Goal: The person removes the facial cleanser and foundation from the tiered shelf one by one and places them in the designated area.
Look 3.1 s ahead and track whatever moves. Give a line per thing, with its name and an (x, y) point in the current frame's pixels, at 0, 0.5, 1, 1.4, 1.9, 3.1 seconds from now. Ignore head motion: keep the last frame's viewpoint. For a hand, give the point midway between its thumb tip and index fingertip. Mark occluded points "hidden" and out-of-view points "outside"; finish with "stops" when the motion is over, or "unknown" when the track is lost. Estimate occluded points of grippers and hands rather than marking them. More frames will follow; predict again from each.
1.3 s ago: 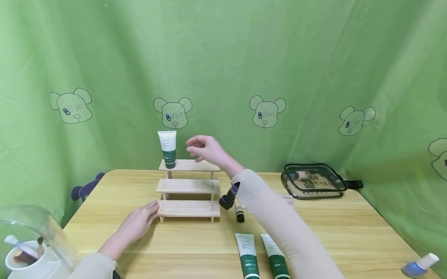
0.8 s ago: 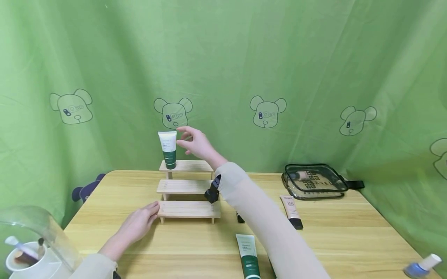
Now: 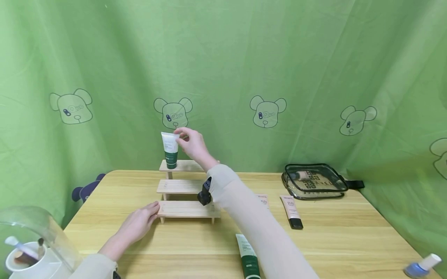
white and green facial cleanser tube: (170, 150) (176, 153) (203, 165) (240, 185) (277, 220) (306, 257)
right hand: (187, 137) (194, 140) (225, 150) (262, 167) (292, 194) (314, 234)

